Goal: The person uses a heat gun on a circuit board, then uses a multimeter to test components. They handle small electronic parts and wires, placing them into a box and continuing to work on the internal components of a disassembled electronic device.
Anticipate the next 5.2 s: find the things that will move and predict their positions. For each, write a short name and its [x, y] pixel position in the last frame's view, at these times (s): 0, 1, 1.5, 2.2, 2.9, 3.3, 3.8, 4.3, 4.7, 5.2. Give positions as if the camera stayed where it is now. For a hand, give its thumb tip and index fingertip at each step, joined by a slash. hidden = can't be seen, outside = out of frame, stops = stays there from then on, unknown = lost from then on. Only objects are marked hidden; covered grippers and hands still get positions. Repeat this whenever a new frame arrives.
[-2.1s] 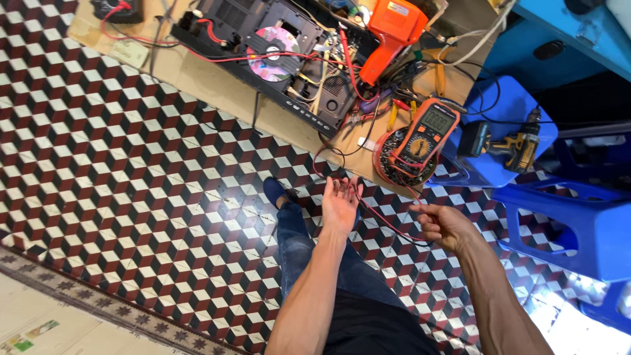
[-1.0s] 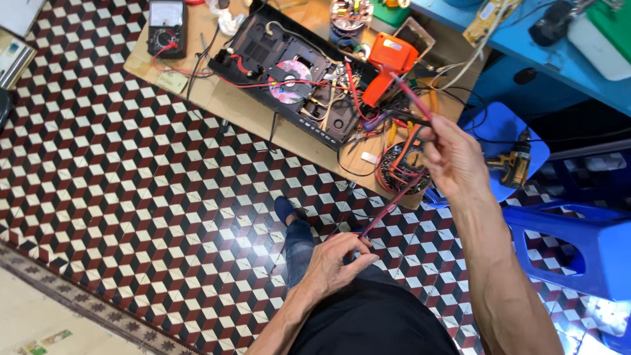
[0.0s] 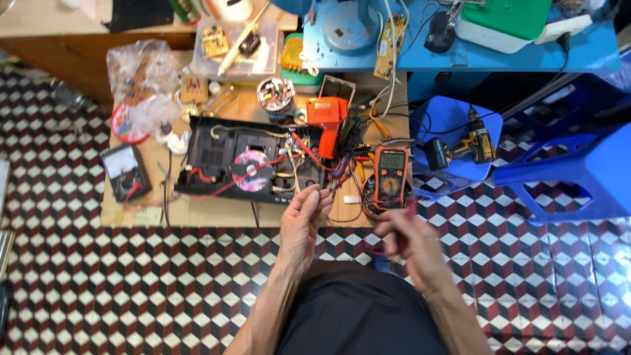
red multimeter probe with lead: [406, 223] [290, 163] [283, 159] [287, 167] [291, 168] [284, 166] stops
black multimeter probe with lead: [397, 232] [276, 170] [270, 161] [276, 165] [275, 185] stops
small electronic component: hidden [271, 145] [267, 143] [274, 147] [277, 156] stops
left hand: [312, 194]/[317, 186] [263, 150]/[266, 142] [257, 145]/[260, 138] [268, 152]/[270, 142] [275, 160]/[277, 148] [277, 161]/[280, 149] stops
right hand: [397, 214]/[384, 216] [277, 162]/[275, 161] [272, 160]/[271, 159] [275, 164]/[275, 164] [290, 157]/[295, 149] [281, 162]/[280, 154] stops

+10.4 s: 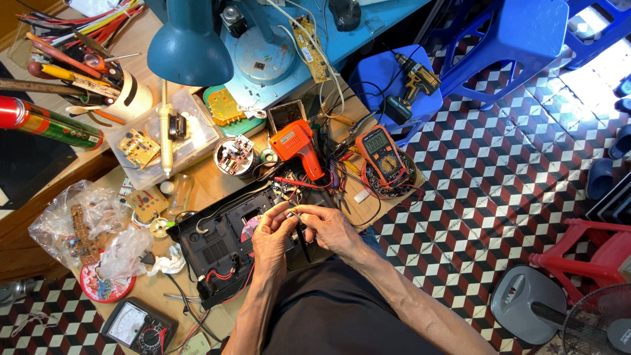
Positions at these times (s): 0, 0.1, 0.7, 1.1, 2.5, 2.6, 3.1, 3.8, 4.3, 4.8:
red multimeter probe with lead: [304, 218] [304, 218] [303, 219] [303, 220] [368, 223] [374, 223] [386, 220] [391, 224] [394, 229] [400, 220]
black multimeter probe with lead: [302, 242] [302, 242] [301, 243] [301, 243] [365, 245] [371, 245] [384, 241] [389, 246] [394, 251] [398, 244]
small electronic component: [290, 214] [290, 214] [289, 214] [289, 215] [350, 221] [356, 221] [366, 219] [369, 224] [372, 231] [378, 220]
right hand: [306, 217]/[296, 208] [306, 217]/[296, 208] [305, 217]/[295, 209] [305, 217]/[294, 209] [368, 218]/[354, 214] [375, 217]/[360, 215] [387, 214]/[368, 213] [395, 220]/[375, 219] [398, 225]/[378, 223] [405, 217]/[383, 214]

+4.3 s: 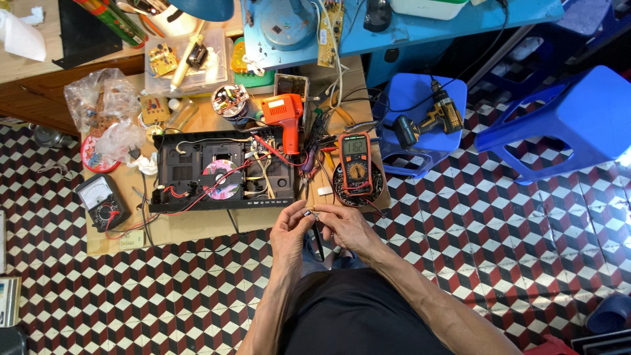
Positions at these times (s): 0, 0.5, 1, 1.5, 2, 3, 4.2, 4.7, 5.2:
red multimeter probe with lead: [322, 218] [330, 213] [337, 211] [346, 216] [352, 217] [368, 204] [386, 223] stops
black multimeter probe with lead: [317, 240] [322, 234] [327, 232] [336, 236] [340, 235] [356, 224] [390, 244] [393, 244] [397, 242]
small electronic component: [308, 213] [316, 206] [321, 204] [333, 208] [340, 208] [356, 197] [368, 224] [372, 225] [374, 223]
left hand: [310, 216]/[303, 201] [317, 210]/[312, 196] [323, 207]/[318, 194] [334, 211]/[330, 198] [341, 213]/[339, 200] [357, 200]/[353, 187] [372, 227]/[358, 218] [377, 227]/[362, 218] [378, 225]/[364, 217]
right hand: [325, 215]/[314, 208] [333, 211]/[321, 202] [338, 206]/[327, 200] [349, 211]/[340, 204] [354, 213]/[347, 208] [368, 199]/[359, 195] [387, 220]/[372, 218] stops

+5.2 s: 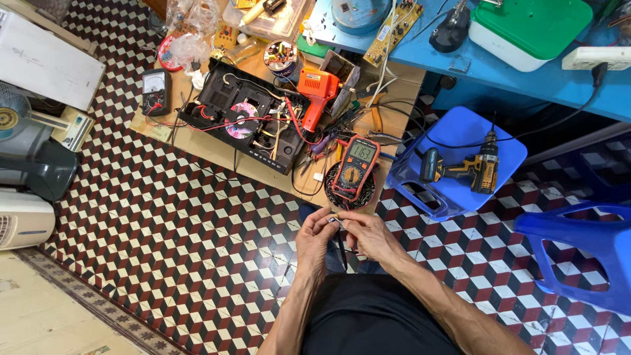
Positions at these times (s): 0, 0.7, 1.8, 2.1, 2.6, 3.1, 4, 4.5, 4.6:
red multimeter probe with lead: [345, 225] [320, 216] [338, 138] hidden hidden hidden hidden hidden hidden
black multimeter probe with lead: [341, 248] [312, 237] [327, 136] hidden hidden hidden hidden hidden hidden
small electronic component: [332, 219] [307, 209] [257, 115] [264, 56] [281, 18] [279, 17] [276, 17] [275, 20] [273, 24]
left hand: [334, 223]/[328, 210] [309, 213]/[307, 199] [247, 123]/[259, 117] [253, 59]/[262, 60] [274, 24]/[281, 24] [269, 16]/[281, 19] [268, 20]/[279, 25] [267, 23]/[277, 28] [265, 24]/[275, 29]
right hand: [346, 222]/[337, 216] [319, 214]/[315, 208] [326, 140]/[334, 145] [303, 68]/[306, 69] [281, 18]/[286, 21] [279, 15]/[285, 13] [277, 15]/[280, 11] [274, 18]/[278, 16] [275, 22]/[277, 21]

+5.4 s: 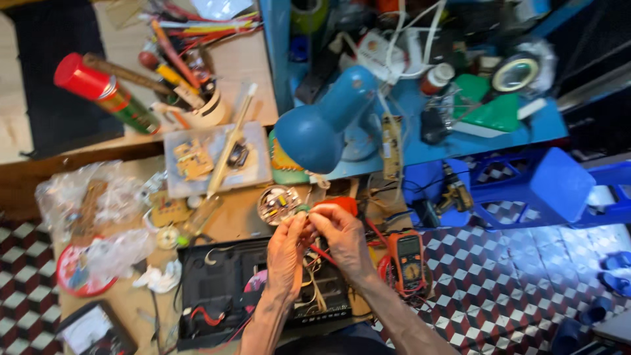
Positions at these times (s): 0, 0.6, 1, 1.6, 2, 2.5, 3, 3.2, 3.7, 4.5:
small electronic component: [307, 214] [342, 228] [396, 227] hidden hidden hidden hidden hidden hidden hidden
left hand: [298, 218]/[306, 217] [332, 224]/[338, 223] [391, 233]/[385, 221] [410, 217]/[406, 220] [406, 203]/[406, 202] [429, 177]/[428, 176] [506, 106]/[493, 107] [506, 114]/[493, 110] [498, 124]/[484, 111] [519, 126]/[509, 126]
right hand: [316, 217]/[312, 213] [354, 230]/[350, 230] [412, 227]/[407, 227] [450, 216]/[436, 220] [457, 201]/[449, 184] [507, 111]/[502, 98] [511, 118]/[512, 91] [507, 123]/[508, 98] [495, 68]/[492, 57] [444, 49]/[436, 23]

